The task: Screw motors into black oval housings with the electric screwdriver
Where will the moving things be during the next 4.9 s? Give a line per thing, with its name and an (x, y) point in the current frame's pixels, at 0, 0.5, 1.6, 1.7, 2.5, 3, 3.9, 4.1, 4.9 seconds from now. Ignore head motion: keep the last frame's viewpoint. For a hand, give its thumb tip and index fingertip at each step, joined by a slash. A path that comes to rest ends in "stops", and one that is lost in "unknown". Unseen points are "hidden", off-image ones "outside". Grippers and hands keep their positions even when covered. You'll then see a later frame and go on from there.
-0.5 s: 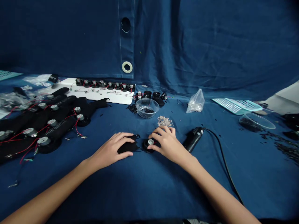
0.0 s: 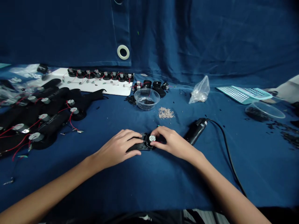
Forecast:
black oval housing: (137, 144) (140, 141) (149, 152) (154, 150) (163, 162) (165, 155) stops
silver motor in round black mount: (152, 139) (150, 138) (150, 143) (150, 143) (140, 141) stops
black electric screwdriver: (195, 131) (195, 131) (195, 131) (195, 131) (193, 137) (199, 119) (195, 122) (196, 122) (193, 123)
left hand: (139, 152)/(143, 142) (139, 150)/(143, 141) (147, 143)/(158, 141) (149, 143)/(158, 140) (146, 154)/(149, 134) (148, 108)/(147, 105) (152, 97)/(150, 99) (147, 100)/(146, 101) (145, 95)/(144, 97)
right hand: (152, 143)/(152, 138) (150, 143)/(150, 137) (151, 153)/(149, 127) (156, 143)/(155, 119) (185, 124)/(210, 120) (198, 109)/(198, 113) (196, 110)/(196, 116) (196, 111)/(196, 117) (193, 112)/(194, 118)

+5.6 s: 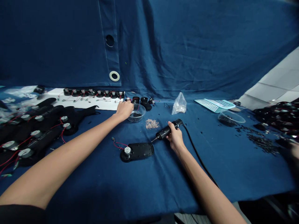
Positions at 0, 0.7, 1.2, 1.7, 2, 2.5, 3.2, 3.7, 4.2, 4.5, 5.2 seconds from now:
black oval housing: (138, 151) (138, 151) (138, 151) (138, 151) (138, 151) (138, 151) (138, 151) (138, 151) (132, 151) (129, 153) (133, 153)
black electric screwdriver: (168, 130) (161, 131) (160, 131) (159, 132) (159, 132) (157, 133) (158, 133) (166, 132) (163, 135) (159, 137) (159, 137)
left hand: (133, 108)/(132, 111) (142, 145)/(145, 143) (142, 146)/(142, 146) (140, 145)/(140, 146) (138, 144)/(139, 144) (139, 144)/(138, 144) (137, 145)/(138, 144) (138, 146)/(138, 141) (128, 154)/(130, 149) (129, 153)/(132, 147) (132, 152)/(132, 146)
right hand: (168, 122)/(171, 127) (163, 122)/(164, 128) (162, 123)/(163, 128) (161, 123)/(162, 129) (160, 124)/(161, 130) (159, 125)/(158, 131) (160, 125)/(161, 131) (168, 123)/(169, 128) unknown

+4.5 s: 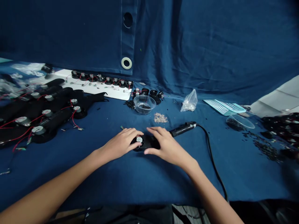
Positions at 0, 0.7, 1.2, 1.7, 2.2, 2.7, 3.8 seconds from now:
black oval housing: (147, 143) (150, 142) (152, 141) (156, 142) stops
silver motor in round black mount: (139, 140) (139, 140) (140, 139) (145, 139) stops
black electric screwdriver: (182, 129) (182, 129) (185, 127) (240, 98) (188, 111) hidden (164, 113)
left hand: (140, 143)/(143, 138) (143, 143)/(143, 137) (145, 150)/(146, 135) (150, 150)/(151, 135) (149, 150)/(151, 135) (149, 150)/(150, 136) (150, 150)/(150, 133)
right hand: (148, 149)/(149, 128) (169, 118)/(178, 117) (182, 120)/(185, 123) (253, 87)/(255, 87) (177, 103)/(181, 99) (162, 111)/(169, 106) (148, 121)/(152, 114)

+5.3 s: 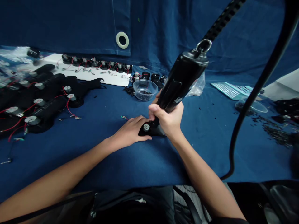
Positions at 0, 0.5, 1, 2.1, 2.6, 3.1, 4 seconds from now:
black electric screwdriver: hidden (180, 84) (180, 84) (180, 85) (173, 86) (198, 112) (196, 115)
left hand: (152, 138)/(152, 121) (152, 138)/(152, 120) (152, 137)/(151, 121) (151, 138)/(151, 122) (151, 138)/(151, 121) (146, 137)/(150, 122) (144, 135)/(149, 121)

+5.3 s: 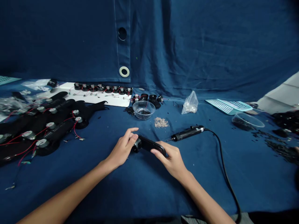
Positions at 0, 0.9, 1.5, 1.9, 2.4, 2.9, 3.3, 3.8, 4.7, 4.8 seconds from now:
black oval housing: (150, 145) (148, 144) (153, 150) (151, 143) (150, 139) (149, 137) (145, 140) (150, 143) stops
silver motor in round black mount: (137, 145) (140, 129) (146, 134) (142, 131) (142, 131) (142, 131) (137, 132) (140, 140) (138, 135) (138, 135)
left hand: (137, 134)/(139, 130) (138, 137)/(136, 123) (142, 143)/(142, 127) (141, 143)/(136, 128) (141, 143)/(136, 128) (138, 140)/(137, 127) (137, 137)/(134, 125) (140, 135)/(138, 136) (140, 140)/(136, 129) (140, 140)/(136, 128)
right hand: (153, 150)/(152, 148) (148, 158)/(150, 134) (149, 139)/(148, 127) (148, 142)/(146, 133) (146, 145)/(147, 132) (146, 142)/(147, 131) (149, 151)/(147, 134) (149, 154)/(149, 143) (148, 148)/(147, 142) (149, 147)/(148, 142)

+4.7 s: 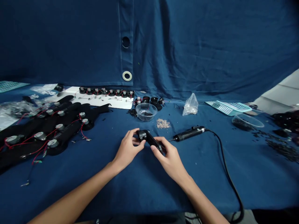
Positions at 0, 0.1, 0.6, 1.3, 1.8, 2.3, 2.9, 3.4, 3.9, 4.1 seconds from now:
black oval housing: (154, 142) (154, 142) (150, 144) (113, 125) (108, 116) (105, 115) (104, 115) (103, 112) (103, 113) (105, 117)
silver motor in round black mount: (142, 135) (142, 135) (141, 144) (105, 132) hidden hidden hidden hidden hidden (99, 120)
silver motor in round black mount: hidden hidden (264, 151) (264, 151) (264, 151) (264, 151) (262, 150) (260, 149) (256, 152) (235, 141)
left hand: (144, 140)/(140, 130) (144, 140)/(140, 129) (145, 153)/(151, 139) (114, 133)/(106, 125) (114, 122)/(105, 117) (109, 121)/(102, 118) (107, 121)/(102, 117) (112, 121)/(109, 115) (118, 120)/(117, 115) (123, 116)/(122, 112)
right hand: (153, 147)/(151, 141) (153, 146)/(152, 141) (162, 148)/(155, 147) (187, 139)/(184, 133) (200, 141)/(198, 137) (211, 138)/(209, 136) (243, 139)/(258, 138) (260, 139)/(264, 145) (258, 129)/(265, 141) (237, 144)/(243, 144)

